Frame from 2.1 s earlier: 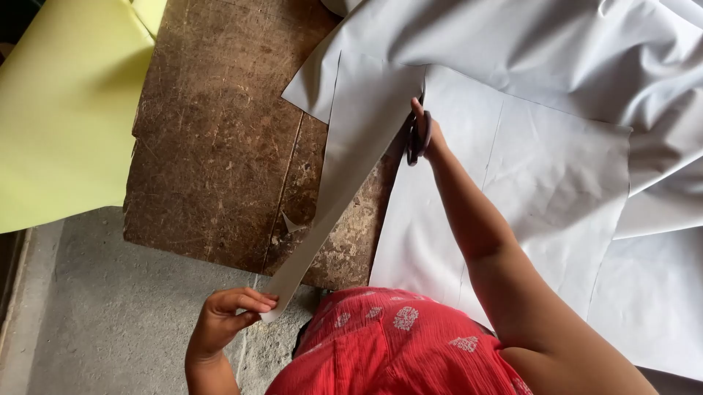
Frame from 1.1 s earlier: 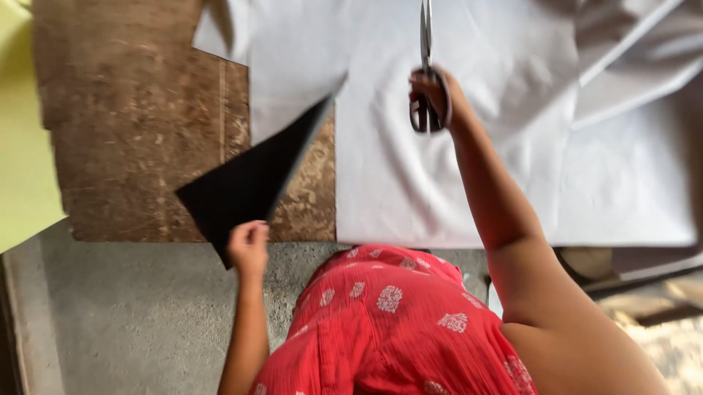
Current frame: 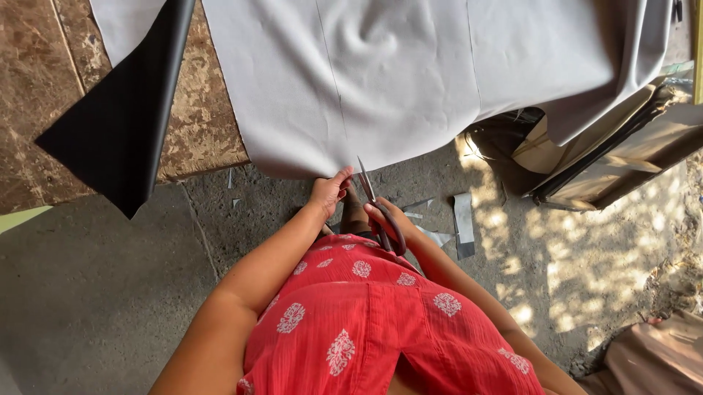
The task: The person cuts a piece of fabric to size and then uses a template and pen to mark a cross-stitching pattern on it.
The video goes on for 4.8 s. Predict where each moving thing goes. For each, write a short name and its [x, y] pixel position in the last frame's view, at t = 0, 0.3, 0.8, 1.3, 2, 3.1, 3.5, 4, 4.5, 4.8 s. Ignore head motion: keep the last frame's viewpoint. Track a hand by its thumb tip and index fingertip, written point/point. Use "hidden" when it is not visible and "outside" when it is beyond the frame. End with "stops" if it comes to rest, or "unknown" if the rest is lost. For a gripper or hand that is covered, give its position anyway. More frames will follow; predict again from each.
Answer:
dark-handled scissors: [376, 206] [369, 203] [370, 197] [360, 171] [354, 126] [333, 72] [324, 42] [315, 8] outside outside
narrow black and grey fabric strip: hidden hidden hidden [289, 109] [293, 99] [280, 77] [280, 69] [272, 62] [269, 47] [266, 42]
wide black and grey fabric piece: [362, 77] [360, 80] [363, 71] [395, 9] stops
left hand: [355, 168]/[350, 175] [357, 168]/[352, 177] [356, 175]/[353, 184] [354, 184]/[348, 191] [351, 200]/[344, 204] [327, 200]/[317, 211] [314, 204]/[300, 215] [288, 202]/[280, 210] [264, 197]/[256, 207] [258, 193]/[250, 203]
right hand: [364, 205]/[366, 214] [357, 195]/[359, 208] [352, 182]/[357, 196] [348, 157]/[352, 179] [335, 108]/[341, 134] [311, 37]/[322, 73] [287, 3]/[308, 48] outside/[305, 22] outside outside

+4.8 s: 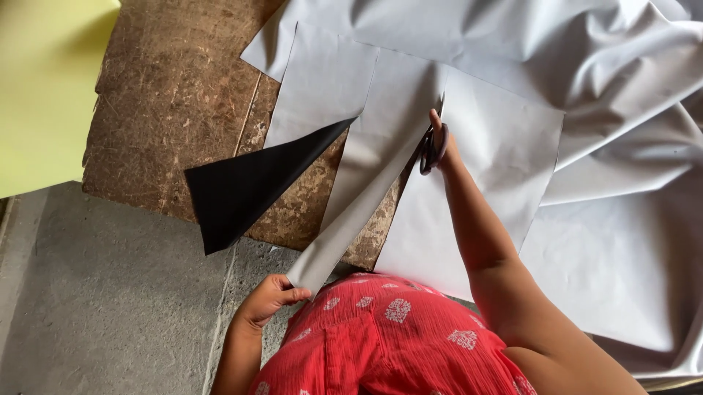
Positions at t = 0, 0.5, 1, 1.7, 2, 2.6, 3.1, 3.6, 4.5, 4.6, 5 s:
dark-handled scissors: [434, 134] [445, 98] [490, 78] [580, 158] stops
narrow black and grey fabric strip: [373, 170] [370, 162] [308, 169] [259, 133] stops
wide black and grey fabric piece: [494, 181] [494, 181] [494, 181] [464, 175] [464, 174] [437, 164] outside [299, 346] [261, 384] [264, 388] [287, 374]
left hand: [311, 293]/[300, 298] [289, 292]/[292, 288] [163, 199]/[110, 221] [405, 179]/[398, 167] [396, 211]/[397, 191] [338, 204]/[326, 172] [249, 339]/[276, 339] outside/[225, 369] [232, 374]/[218, 373] [235, 379]/[220, 376] [252, 376]/[233, 370]
right hand: [433, 109]/[426, 143] [443, 69]/[435, 106] [488, 55]/[479, 81] [509, 126]/[547, 127] [507, 122]/[551, 133] [442, 169]/[442, 165] outside/[313, 377] [312, 333]/[322, 309] [330, 370]/[340, 368] [334, 375]/[345, 372] [360, 361]/[376, 355]

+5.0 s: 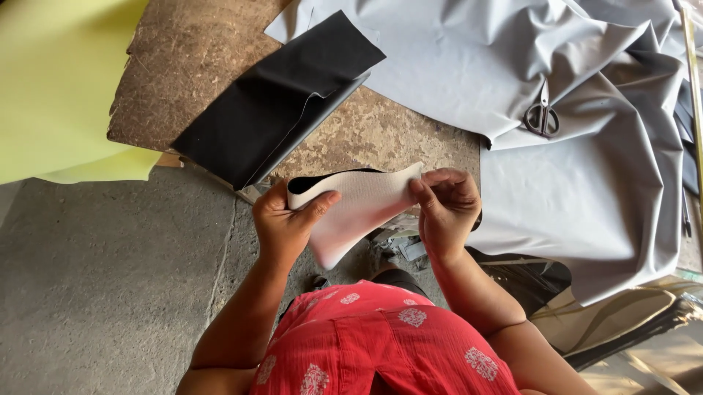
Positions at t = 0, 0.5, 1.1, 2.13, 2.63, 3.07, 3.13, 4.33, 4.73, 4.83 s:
dark-handled scissors: [542, 111] [542, 111] [542, 111] [540, 103] [545, 105] [508, 143] [499, 147] [521, 150] stops
wide black and grey fabric piece: [354, 208] [393, 165] [429, 156] [440, 175] [440, 190] [456, 192] [452, 193] [302, 258] [330, 177] [384, 138]
left hand: [330, 195]/[314, 191] [378, 156]/[360, 152] [411, 130]/[398, 129] [459, 130]/[451, 123] [448, 144]/[441, 137] [460, 149]/[449, 148] [455, 151]/[446, 148] unknown
right hand: [419, 181]/[430, 179] [453, 136]/[465, 129] [514, 114]/[526, 110] [509, 118]/[531, 104] [527, 112]/[525, 104] [478, 182]/[479, 140] [473, 186]/[477, 146] [375, 189]/[360, 222] [397, 129]/[386, 124] [400, 138]/[390, 124]

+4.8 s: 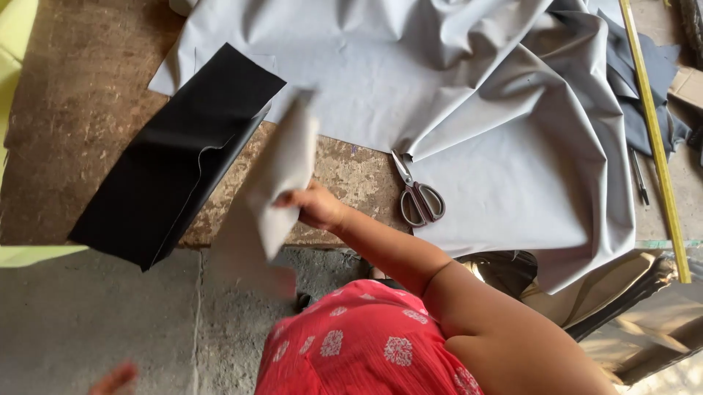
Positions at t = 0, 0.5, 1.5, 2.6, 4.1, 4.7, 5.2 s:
dark-handled scissors: [416, 194] [416, 194] [416, 194] [416, 194] [365, 240] [463, 156] [452, 113]
wide black and grey fabric piece: [269, 203] [259, 298] [279, 261] [265, 247] [346, 266] [404, 185] [430, 172]
left hand: [99, 345]/[122, 333] [201, 296]/[252, 230] [217, 297]/[250, 271] [208, 262]/[202, 257] [331, 232]/[331, 231] [382, 158]/[379, 158] [427, 128]/[428, 124]
right hand: [274, 208]/[264, 192] [261, 293]/[254, 273] [297, 238]/[307, 235] [306, 204]/[315, 193] [364, 267]/[369, 227] [446, 169]/[459, 162] [458, 158]/[446, 155]

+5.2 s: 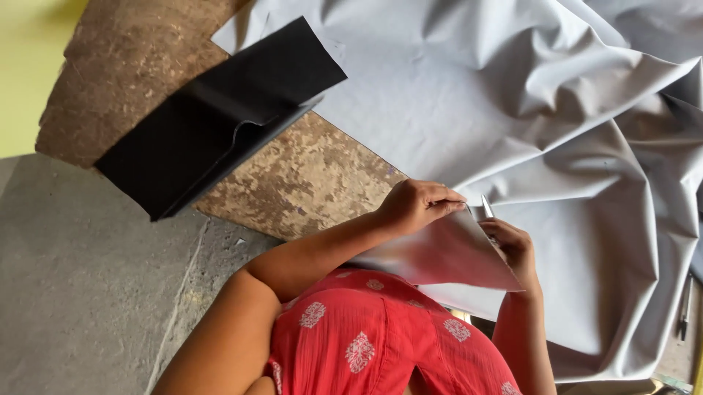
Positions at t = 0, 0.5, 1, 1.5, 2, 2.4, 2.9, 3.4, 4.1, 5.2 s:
dark-handled scissors: [490, 217] [504, 245] stops
narrow black and grey fabric strip: [247, 143] [201, 102] [126, 35] outside outside outside hidden hidden hidden hidden
narrow black and grey fabric strip: [216, 115] [216, 119] outside hidden hidden hidden [203, 97] stops
wide black and grey fabric piece: [445, 252] [428, 232] [403, 120] [312, 49] [429, 67] [404, 143] [318, 163] [332, 170] stops
long yellow ruler: [699, 368] [699, 368] [699, 368] [699, 368] [699, 368] [699, 368] [699, 368] [699, 368] outside [399, 214]
black pen: [685, 313] [685, 313] [685, 313] [685, 313] [685, 313] [685, 313] [685, 313] [690, 297] outside [497, 283]
left hand: [460, 205]/[463, 200] [294, 150]/[301, 109] outside [292, 133]/[295, 145] [298, 70]/[329, 79] [288, 50]/[283, 33] [239, 128]/[214, 114] [420, 248]/[417, 222] [425, 257]/[428, 234] [303, 157]/[274, 140]
right hand: [483, 241]/[472, 229] [500, 211]/[495, 199] [495, 6]/[503, 8] unknown

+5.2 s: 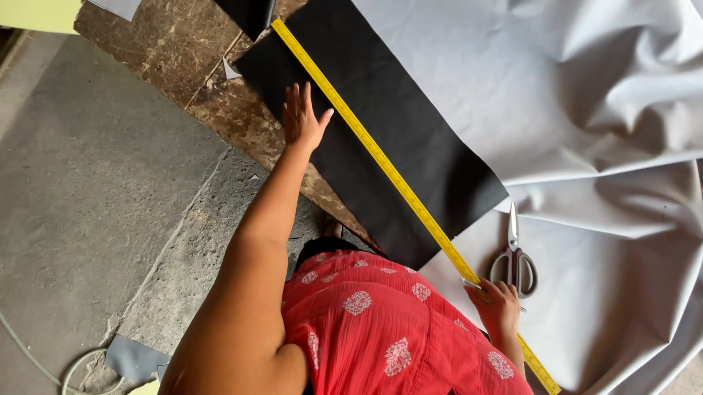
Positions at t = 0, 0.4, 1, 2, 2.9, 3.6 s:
long yellow ruler: [409, 197] [392, 177] [363, 144] [362, 145] [373, 153] [618, 194]
black pen: [489, 294] [473, 278] [476, 274] outside [420, 195] [635, 285]
left hand: [331, 109]/[306, 82] [331, 99]/[308, 66] [331, 98]/[300, 63] [332, 105]/[299, 64] [335, 103]/[303, 65] [466, 203]/[471, 165]
right hand: [468, 289]/[479, 279] [468, 282]/[473, 268] [463, 277]/[471, 265] [340, 33]/[345, 37] [421, 203]/[415, 202] [599, 268]/[609, 268]

